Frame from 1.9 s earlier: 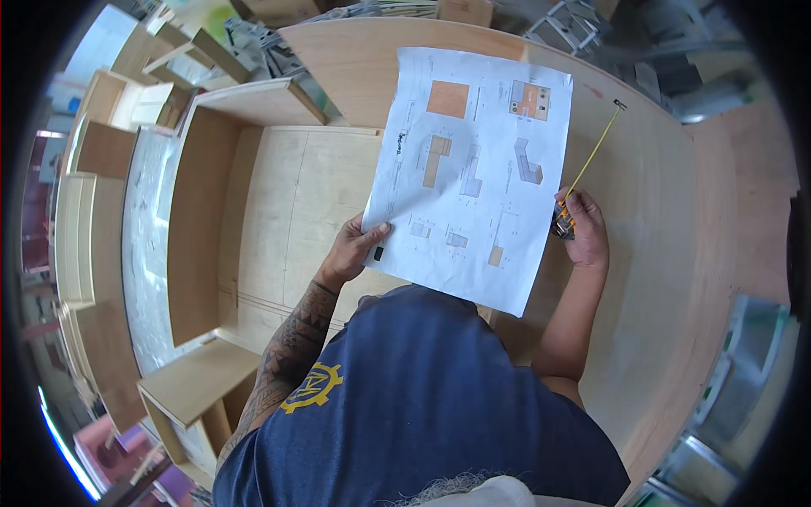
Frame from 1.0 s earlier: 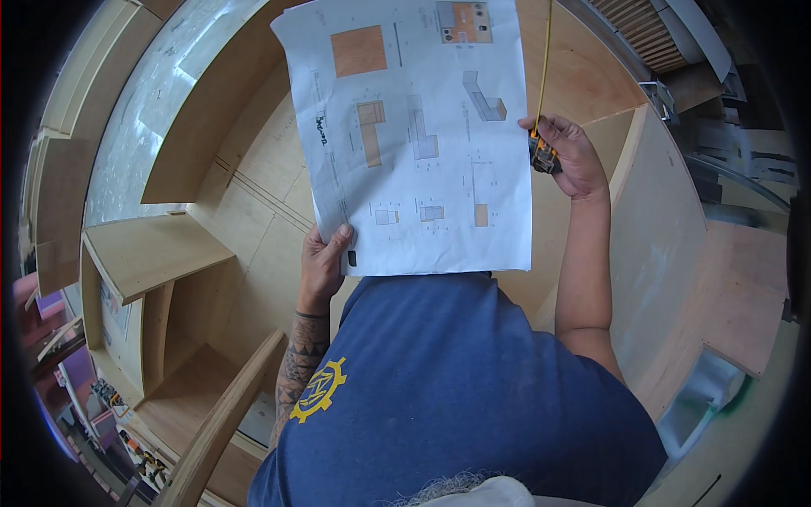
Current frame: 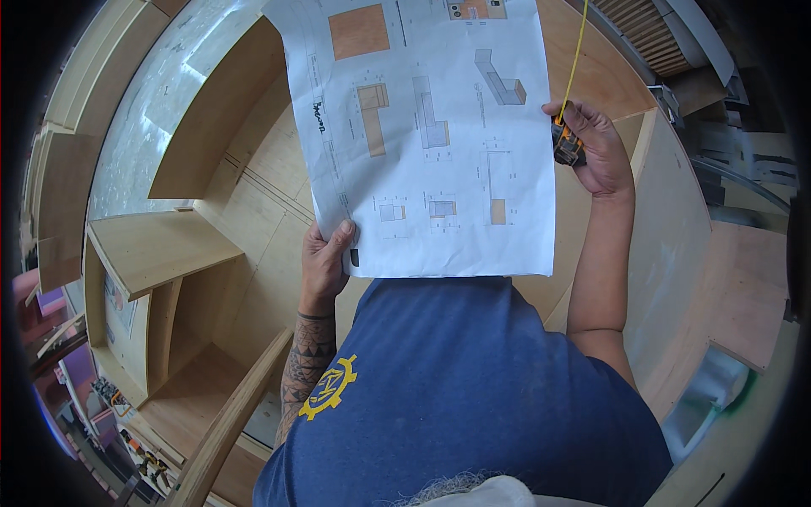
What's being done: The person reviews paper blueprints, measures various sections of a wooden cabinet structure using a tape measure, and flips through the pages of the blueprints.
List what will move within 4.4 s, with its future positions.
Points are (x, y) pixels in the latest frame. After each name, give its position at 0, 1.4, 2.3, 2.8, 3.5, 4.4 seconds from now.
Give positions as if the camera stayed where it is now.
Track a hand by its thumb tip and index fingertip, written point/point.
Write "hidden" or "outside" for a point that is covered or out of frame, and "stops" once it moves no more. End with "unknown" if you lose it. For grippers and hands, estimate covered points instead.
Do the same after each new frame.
stapled paper blueprints: (428, 129) (432, 93) (429, 81) (430, 70) (434, 64) (499, 38)
orange and black tape measure with yellow blade: (566, 143) (581, 106) (584, 91) (587, 84) (592, 100) (668, 176)
left hand: (350, 221)/(354, 207) (343, 194)/(350, 182) (339, 185)/(347, 175) (337, 176)/(346, 164) (332, 154)/(342, 147) (337, 106)/(354, 101)
right hand: (571, 103)/(550, 108) (581, 62)/(560, 67) (588, 50)/(569, 53) (590, 43)/(571, 48) (599, 61)/(582, 64) (696, 138)/(674, 132)

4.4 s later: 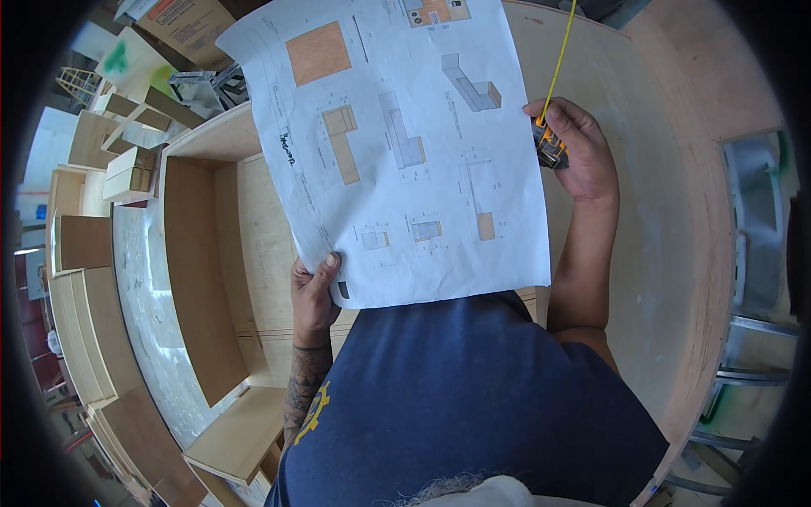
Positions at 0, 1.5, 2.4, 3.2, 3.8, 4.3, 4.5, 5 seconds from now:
stapled paper blueprints: (400, 152) (366, 155) (360, 143) (563, 193) (588, 145) stops
orange and black tape measure with yellow blade: (549, 144) (487, 84) (487, 79) (663, 228) (384, 189) (268, 332) (255, 394) (213, 350)
left hand: (333, 252)/(338, 240) (343, 271)/(344, 257) (334, 261)/(335, 250) (497, 233)/(496, 225) (358, 169)/(356, 162) (255, 320)/(254, 310) (266, 385)/(267, 378) (208, 342)/(215, 344)
right hand: (550, 104)/(535, 110) (473, 50)/(461, 61) (473, 43)/(459, 54) (685, 188)/(663, 180) (363, 159)/(358, 164) (250, 223)/(253, 225) (240, 164)/(243, 164) (226, 252)/(233, 255)

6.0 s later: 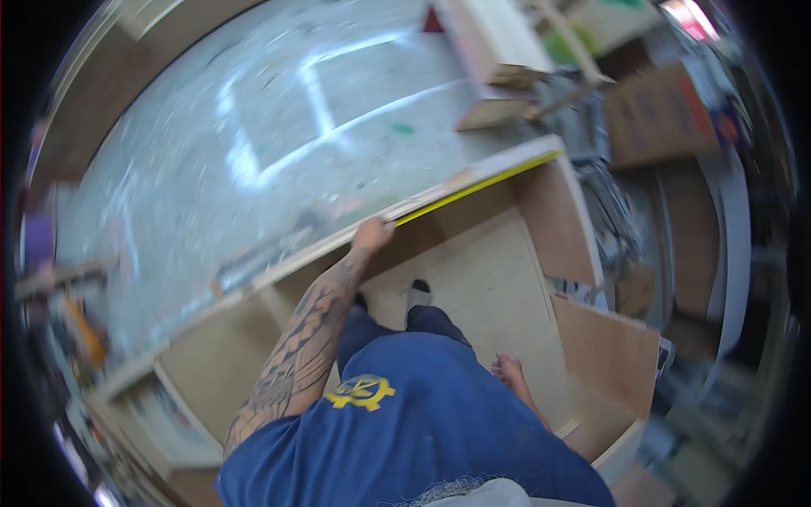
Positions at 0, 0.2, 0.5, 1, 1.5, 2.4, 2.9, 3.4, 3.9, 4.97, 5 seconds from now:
orange and black tape measure with yellow blade: (383, 228) (350, 241) (261, 287) (213, 309) (212, 312) (216, 314) (217, 316) (216, 315) (214, 313) (232, 307) (236, 306)
left hand: (392, 221)/(386, 224) (349, 234)/(349, 237) (264, 282)/(266, 280) (214, 304)/(216, 304) (213, 307)/(214, 307) (214, 309)/(215, 310) (216, 311)/(217, 312) (215, 309)/(214, 311) (214, 308)/(213, 310) (244, 306)/(244, 306) (248, 307)/(249, 307)
right hand: (498, 350)/(496, 352) (482, 333)/(482, 337) (472, 276)/(473, 278) (442, 298)/(447, 297) (429, 282)/(434, 281) (422, 283)/(427, 282) (422, 284)/(425, 283) (421, 286)/(426, 286) (423, 290)/(427, 288) (430, 310)/(433, 308) (433, 312)/(436, 310)

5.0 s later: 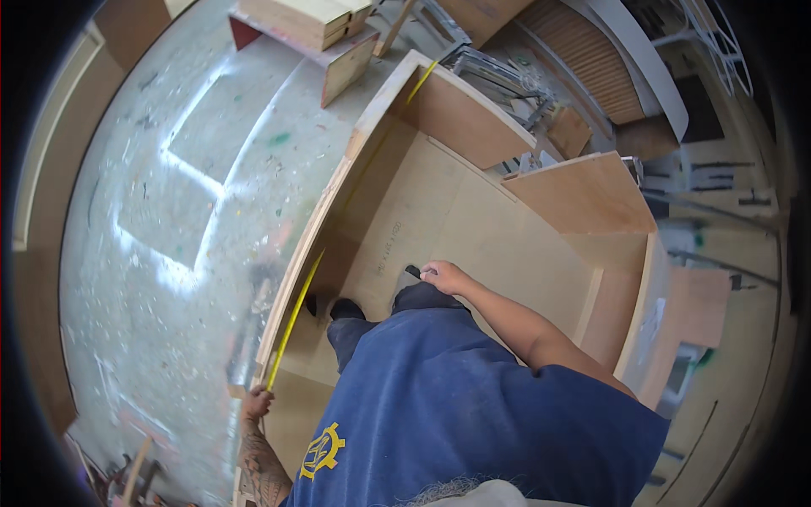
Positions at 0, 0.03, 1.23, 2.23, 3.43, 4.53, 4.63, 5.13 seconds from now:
orange and black tape measure with yellow blade: (262, 398) (264, 395) (332, 259) hidden (382, 139) (444, 261) (450, 265) (455, 372)
left hand: (270, 390)/(270, 388) (274, 388)/(275, 386) (357, 242)/(351, 247) (411, 182)/(404, 188) (412, 137)/(406, 139) (480, 261)/(465, 259) (487, 264)/(471, 260) (481, 361)/(468, 366)
right hand: (421, 274)/(421, 268) (425, 273)/(426, 268) (502, 186)/(501, 190) (495, 140)/(500, 135) (515, 207)/(513, 215) (545, 319)/(539, 322) (547, 321)/(540, 324) (574, 331)/(571, 332)

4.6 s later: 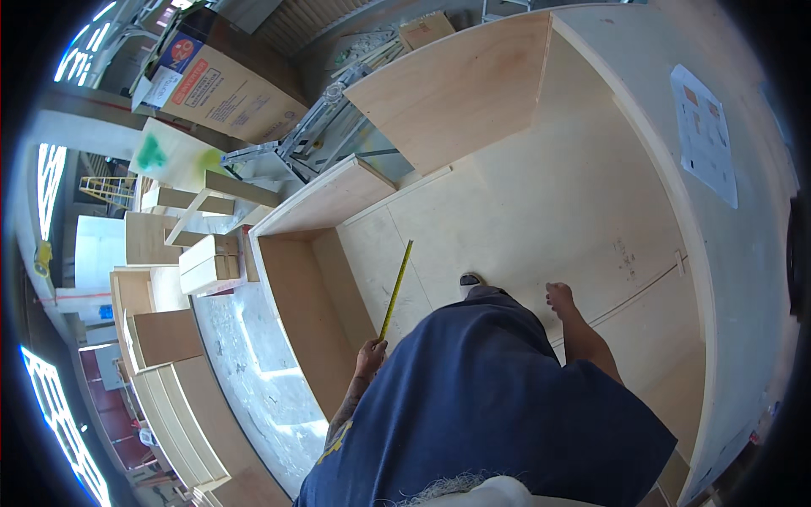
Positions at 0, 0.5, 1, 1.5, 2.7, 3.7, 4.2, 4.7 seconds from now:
stapled paper blueprints: (705, 134) (705, 134) (705, 134) (705, 134) (698, 137) (722, 128) (697, 202) (598, 315)
orange and black tape measure with yellow blade: (378, 349) (471, 407) (534, 318) (600, 173) (656, 106) stops
left hand: (385, 337)/(380, 338) (475, 391)/(474, 397) (503, 364)/(498, 368) (613, 177)/(595, 164) (665, 85)/(655, 59) (672, 105)/(666, 106) (648, 231)/(631, 203) (551, 398)/(540, 389)
right hand: (546, 280)/(547, 284) (588, 262)/(590, 261) (611, 182)/(604, 175) (710, 164)/(726, 169) (720, 167)/(735, 168) (733, 123)/(727, 111) (700, 153)/(692, 147) (617, 159)/(581, 130)

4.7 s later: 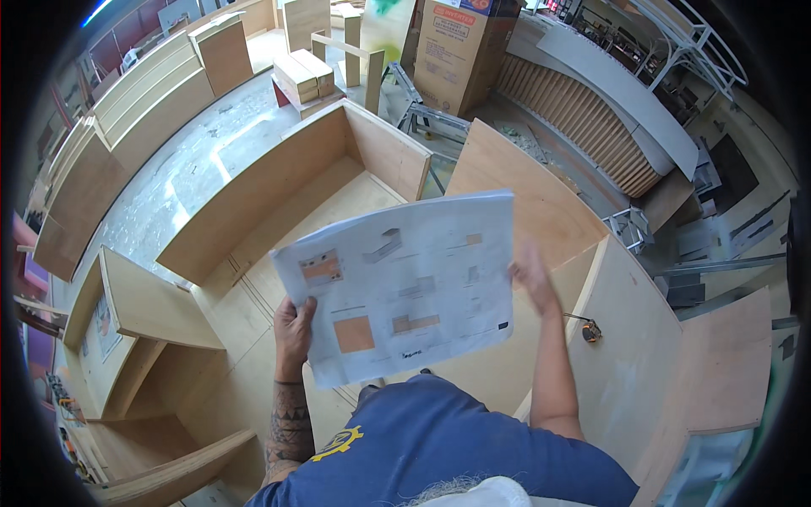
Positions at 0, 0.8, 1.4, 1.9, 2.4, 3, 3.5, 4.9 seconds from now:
stapled paper blueprints: (399, 286) (377, 280) (394, 280) (397, 280) (364, 279) (376, 287) (379, 293) (399, 284)
left hand: (314, 296)/(318, 286) (296, 281)/(296, 269) (319, 279)/(325, 282) (290, 286)/(308, 282) (230, 287)/(242, 276) (219, 297)/(231, 285) (216, 295)/(229, 284) unknown
right hand: (515, 255)/(519, 238) (456, 288)/(459, 276) (474, 303)/(471, 295) (497, 297)/(495, 281) (513, 303)/(515, 286) (523, 302)/(528, 285) (525, 303)/(536, 283) (534, 301)/(551, 282)

